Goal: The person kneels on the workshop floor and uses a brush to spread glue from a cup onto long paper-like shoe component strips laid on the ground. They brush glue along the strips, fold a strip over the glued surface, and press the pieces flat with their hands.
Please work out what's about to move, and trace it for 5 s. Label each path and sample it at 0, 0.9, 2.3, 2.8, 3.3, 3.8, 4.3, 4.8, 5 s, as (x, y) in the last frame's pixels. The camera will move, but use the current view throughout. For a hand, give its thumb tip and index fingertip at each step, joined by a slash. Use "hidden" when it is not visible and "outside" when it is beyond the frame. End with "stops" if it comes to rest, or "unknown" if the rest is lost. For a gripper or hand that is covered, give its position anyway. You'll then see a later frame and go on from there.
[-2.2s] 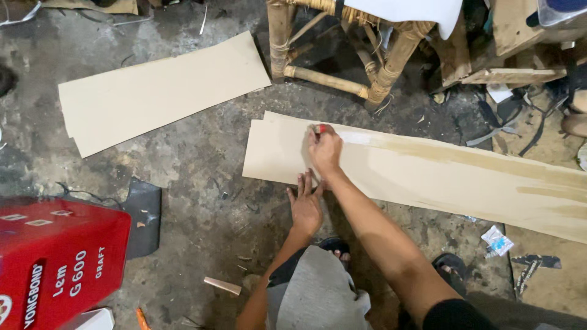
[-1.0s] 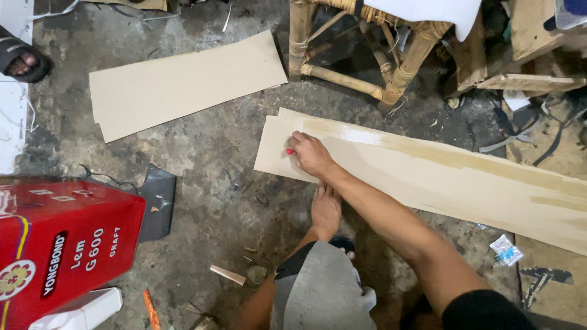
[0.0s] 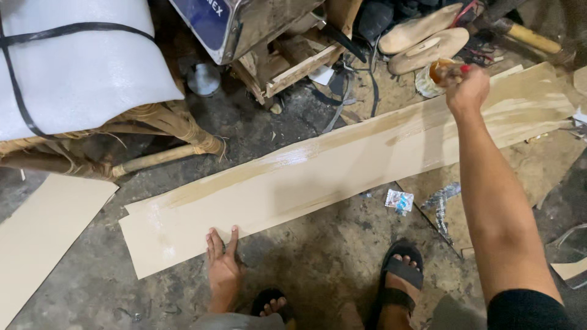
glue brush with red-tipped handle: (453, 72) (445, 163) (161, 256) (193, 260) (178, 242) (343, 129) (462, 70) (494, 115) (444, 155)
left hand: (235, 258)/(233, 227) (210, 251)/(201, 225) (145, 252)/(137, 223) (146, 250)/(134, 221) (145, 251)/(136, 223) (166, 243)/(157, 224) (151, 238)/(152, 233) stops
right hand: (442, 73)/(454, 69) (440, 154)/(440, 154) (170, 255)/(171, 248) (195, 261)/(181, 255) (188, 245)/(177, 242) (331, 131)/(335, 129) (451, 65)/(461, 57) (489, 105)/(481, 110) (437, 144)/(434, 148)

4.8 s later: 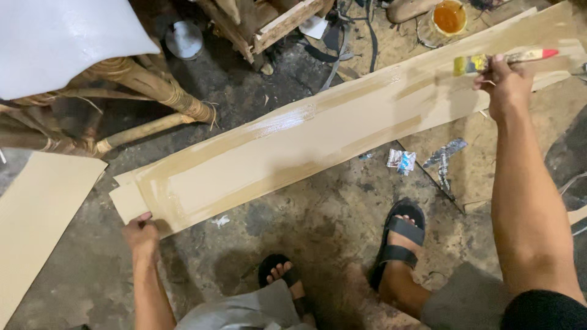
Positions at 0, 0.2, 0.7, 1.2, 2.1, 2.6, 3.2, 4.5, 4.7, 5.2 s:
glue brush with red-tipped handle: (503, 60) (447, 109) (247, 169) (267, 172) (219, 198) (216, 205) (215, 194) (366, 41) (390, 8) (414, 31)
long beige paper-like strip: (350, 116) (350, 116) (350, 116) (350, 116) (350, 116) (350, 116) (350, 116) (340, 118) (331, 119) (258, 155)
left hand: (149, 217)/(149, 210) (149, 215)/(150, 207) (153, 207)/(151, 204) (155, 209)/(153, 206) (158, 206)/(155, 198) (163, 203)/(153, 195) (158, 204)/(151, 195) (145, 213)/(138, 207) (104, 236)/(94, 229) outside
right hand: (498, 48)/(488, 56) (440, 97)/(437, 101) (247, 170)/(249, 170) (271, 185)/(263, 168) (225, 195)/(210, 186) (221, 189)/(208, 185) (217, 198)/(210, 195) (377, 55)/(383, 42) (390, 34)/(401, 17) (397, 47)/(406, 37)

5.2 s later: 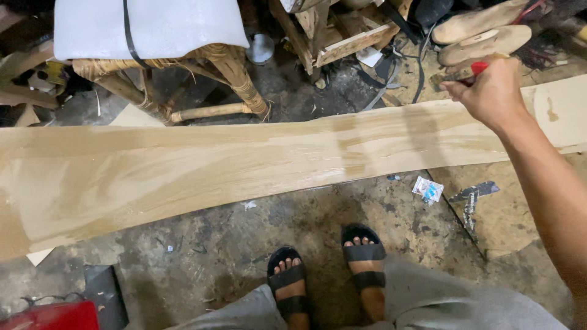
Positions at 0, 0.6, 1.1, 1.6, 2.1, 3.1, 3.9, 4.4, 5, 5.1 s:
glue brush with red-tipped handle: (461, 74) (456, 26) hidden hidden hidden hidden hidden hidden hidden hidden
long beige paper-like strip: (298, 156) (294, 154) (299, 157) (290, 155) (330, 160) (390, 147) (397, 150) (398, 147) (387, 151) (388, 147)
left hand: (67, 211)/(64, 191) (213, 196)/(215, 159) (283, 212)/(285, 185) (342, 183)/(346, 131) (410, 183)/(413, 143) (358, 162)/(358, 136) (356, 163)/(354, 139) (353, 164)/(353, 141) (352, 164)/(353, 140) (345, 162)/(347, 139)
right hand: (443, 85)/(453, 78) (457, 40)/(468, 29) unknown

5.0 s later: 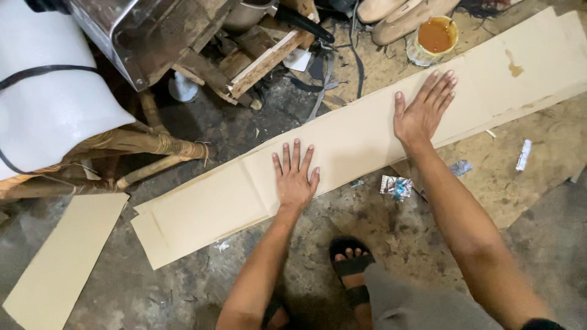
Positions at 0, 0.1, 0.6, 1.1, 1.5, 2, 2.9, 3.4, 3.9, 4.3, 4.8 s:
long beige paper-like strip: (353, 142) (353, 138) (352, 145) (347, 145) (363, 134) (367, 139) (361, 140) (352, 137) stops
left hand: (317, 170)/(310, 145) (310, 169)/(304, 145) (280, 168)/(264, 147) (269, 171)/(263, 147) (266, 180)/(245, 173) (259, 176)/(244, 174) (259, 178)/(256, 184) (257, 190)/(258, 194) (266, 201)/(264, 206) (270, 202)/(265, 205) (281, 197)/(268, 168)
right hand: (400, 93)/(441, 70) (398, 94)/(437, 72) (400, 94)/(436, 72) (377, 96)/(412, 69) (288, 164)/(290, 133) (443, 85)/(479, 61) (440, 81)/(477, 56) (440, 80)/(479, 57) (442, 80)/(480, 57) (445, 78)/(485, 54) (330, 143)/(345, 113)

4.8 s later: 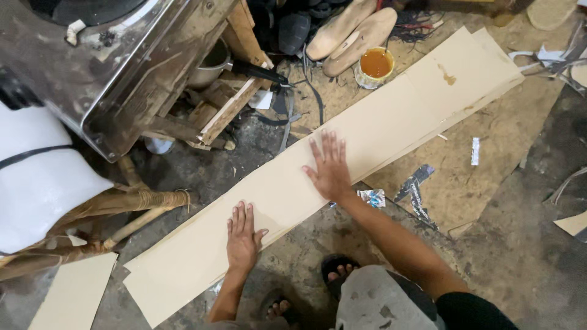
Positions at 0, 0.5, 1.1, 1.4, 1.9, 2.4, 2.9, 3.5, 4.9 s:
long beige paper-like strip: (321, 165) (321, 165) (325, 164) (323, 160) (290, 190) (269, 191) outside (49, 321) (69, 311)
left hand: (267, 228)/(250, 202) (257, 227)/(231, 211) (250, 221)/(249, 224) (244, 217)/(245, 224) (206, 253)/(206, 249) (240, 236)/(236, 230) outside outside (209, 277)/(202, 254)
right hand: (304, 168)/(313, 139) (388, 95)/(418, 73) (317, 144)/(330, 115) (379, 98)/(404, 75) (341, 149)/(357, 123) (338, 155)/(353, 128) (329, 172)/(336, 146) (334, 187)/(342, 160) (293, 24)/(280, 1)

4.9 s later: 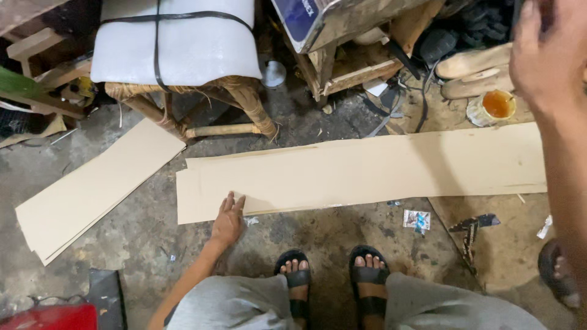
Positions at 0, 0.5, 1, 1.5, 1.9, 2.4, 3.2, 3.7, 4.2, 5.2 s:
glue brush with red-tipped handle: hidden hidden hidden (523, 110) (522, 105) (540, 139) (478, 145) (485, 141) (429, 170) (555, 136)
left hand: (240, 216)/(245, 193) (241, 211)/(239, 189) (242, 216)/(232, 192) (241, 216)/(235, 192) (257, 215)/(267, 193) (376, 201)/(389, 179) (365, 204)/(368, 177) (323, 204)/(333, 176) (315, 204)/(326, 176) (312, 201)/(327, 168)

